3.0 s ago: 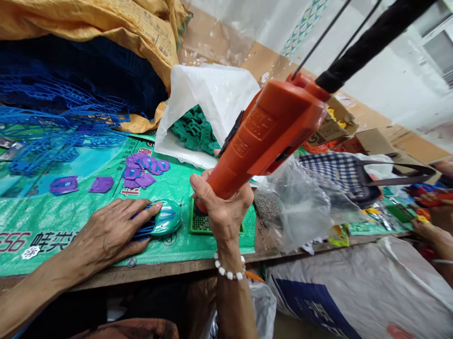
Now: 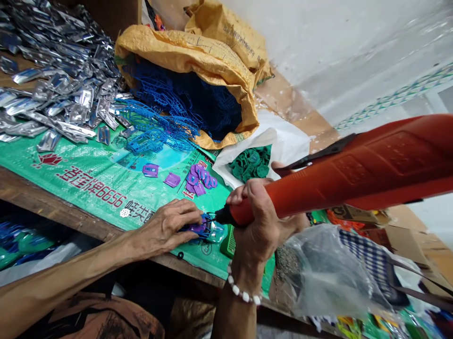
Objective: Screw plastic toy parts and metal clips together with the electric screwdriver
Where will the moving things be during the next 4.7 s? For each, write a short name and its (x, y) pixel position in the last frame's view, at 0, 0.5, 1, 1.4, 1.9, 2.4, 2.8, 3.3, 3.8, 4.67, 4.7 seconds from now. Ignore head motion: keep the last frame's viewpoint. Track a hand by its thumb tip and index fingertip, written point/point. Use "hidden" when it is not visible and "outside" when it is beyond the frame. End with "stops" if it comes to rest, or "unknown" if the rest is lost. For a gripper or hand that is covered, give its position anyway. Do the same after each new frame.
orange electric screwdriver: (333, 179) (322, 180) (342, 194) (337, 189) (335, 190) (328, 185) (334, 171) (367, 223) (328, 210) (325, 205) (324, 205)
left hand: (199, 232)/(201, 228) (199, 232)/(200, 228) (198, 234)/(198, 228) (200, 234)/(197, 228) (199, 234)/(199, 228) (198, 234)/(200, 228) (197, 234)/(199, 228) (192, 229)/(205, 225) (181, 228)/(204, 228) stops
right hand: (251, 179)/(251, 185) (236, 182)/(247, 187) (258, 185)/(282, 174) (254, 185)/(276, 174) (251, 184)/(275, 172) (240, 183)/(244, 193) (232, 182)/(242, 189) (286, 210)/(302, 208) (268, 217)/(279, 206) (265, 213)/(275, 204) (265, 213)/(275, 204)

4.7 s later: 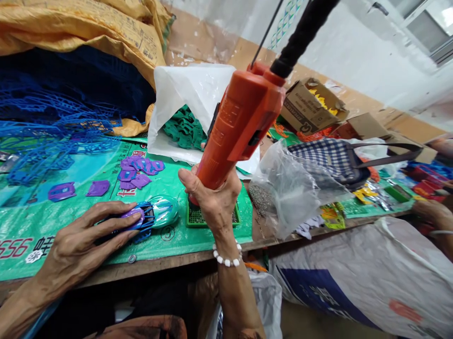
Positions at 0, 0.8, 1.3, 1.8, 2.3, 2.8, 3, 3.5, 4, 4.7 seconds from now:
orange electric screwdriver: (234, 127) (247, 108) (170, 79) (137, 84) (110, 88) (105, 89) (109, 88) (81, 83) (87, 58) (251, 135)
blue and green plastic toy car: (142, 217) (143, 218) (145, 217) (151, 216) (152, 216) (151, 216) (152, 216) (150, 216) (149, 215) (144, 218)
left hand: (122, 232)/(141, 217) (136, 228)/(139, 212) (144, 227)/(140, 201) (152, 228)/(133, 186) (153, 230)/(135, 186) (151, 229)/(140, 189) (152, 229)/(139, 189) (150, 228)/(143, 194) (150, 226)/(141, 191) (140, 228)/(143, 207)
right hand: (177, 171)/(199, 155) (177, 159)/(202, 148) (117, 137)/(142, 138) unknown

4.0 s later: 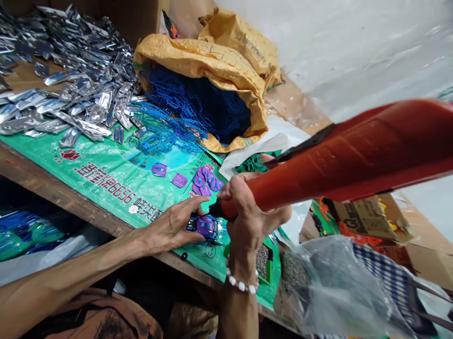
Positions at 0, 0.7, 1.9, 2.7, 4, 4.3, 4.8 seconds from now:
orange electric screwdriver: (329, 165) (362, 237) (330, 220) (320, 213) (424, 237) (379, 208) (351, 202)
left hand: (204, 235)/(212, 203) (197, 232)/(205, 215) (197, 234)/(203, 219) (197, 235)/(201, 218) (197, 232)/(206, 223) (203, 237)/(209, 225) (205, 234)/(210, 229)
right hand: (235, 175)/(249, 176) (282, 221)/(286, 225) (267, 224)/(283, 212) (266, 217)/(279, 208) (312, 214)/(312, 218) (285, 198)/(286, 201) (268, 191)/(293, 179)

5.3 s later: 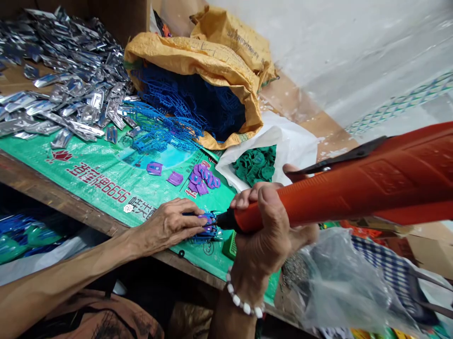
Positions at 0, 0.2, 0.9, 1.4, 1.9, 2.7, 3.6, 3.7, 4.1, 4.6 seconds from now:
orange electric screwdriver: (340, 190) (337, 190) (329, 192) (319, 193) (320, 196) (319, 199) (322, 191) (313, 182) (313, 126) (313, 126)
blue and green plastic toy car: (205, 224) (205, 224) (204, 226) (203, 226) (204, 226) (204, 227) (205, 222) (202, 220) (187, 217) (179, 219)
left hand: (202, 229)/(207, 225) (202, 229)/(207, 226) (205, 238)/(209, 223) (205, 238)/(207, 227) (206, 238)/(207, 227) (204, 237)/(207, 228) (196, 230)/(210, 200) (194, 226)/(207, 196) (178, 221)/(190, 192) (171, 226)/(182, 195)
right hand: (260, 184)/(277, 181) (258, 183)/(280, 176) (254, 187)/(276, 176) (243, 188)/(264, 181) (235, 190)/(261, 178) (228, 191)/(257, 179) (269, 191)/(284, 185) (265, 192)/(283, 182) (226, 224)/(244, 211) (206, 224)/(207, 210)

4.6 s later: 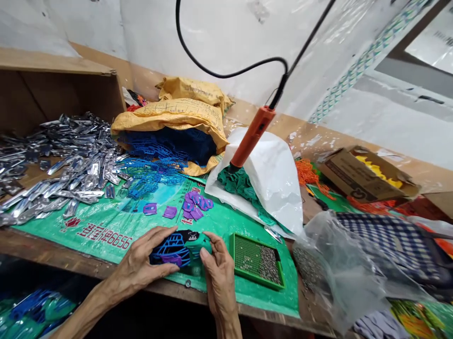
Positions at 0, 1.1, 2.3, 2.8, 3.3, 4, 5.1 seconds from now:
blue and green plastic toy car: (180, 250) (178, 238) hidden hidden (169, 238) stops
shiny silver clip: (273, 234) hidden (276, 235) (272, 236) (225, 254) (174, 249) (177, 246)
right hand: (203, 247)/(203, 233) (200, 243)/(209, 226) (279, 238)/(277, 238) (269, 233)/(273, 228) (226, 251)/(229, 255) (176, 248)/(181, 254) (180, 246)/(181, 246)

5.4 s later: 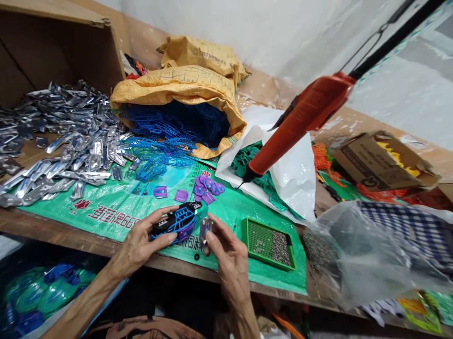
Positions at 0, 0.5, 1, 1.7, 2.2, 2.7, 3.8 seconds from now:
blue and green plastic toy car: (178, 222) (179, 224) (183, 220) (188, 234) (196, 233) stops
shiny silver clip: (205, 234) (203, 227) (199, 226) (197, 229) (203, 240) (204, 242) (199, 238)
left hand: (176, 233)/(178, 208) (178, 235)/(179, 207) (178, 250)/(200, 238) (192, 223)/(188, 217) (194, 233)/(187, 201) (199, 242)/(192, 208) (202, 234)/(191, 204)
right hand: (208, 231)/(207, 215) (208, 228)/(200, 223) (201, 224)/(202, 223) (204, 229)/(204, 231) (203, 238)/(201, 232) (203, 238)/(205, 230) (207, 234)/(202, 228)

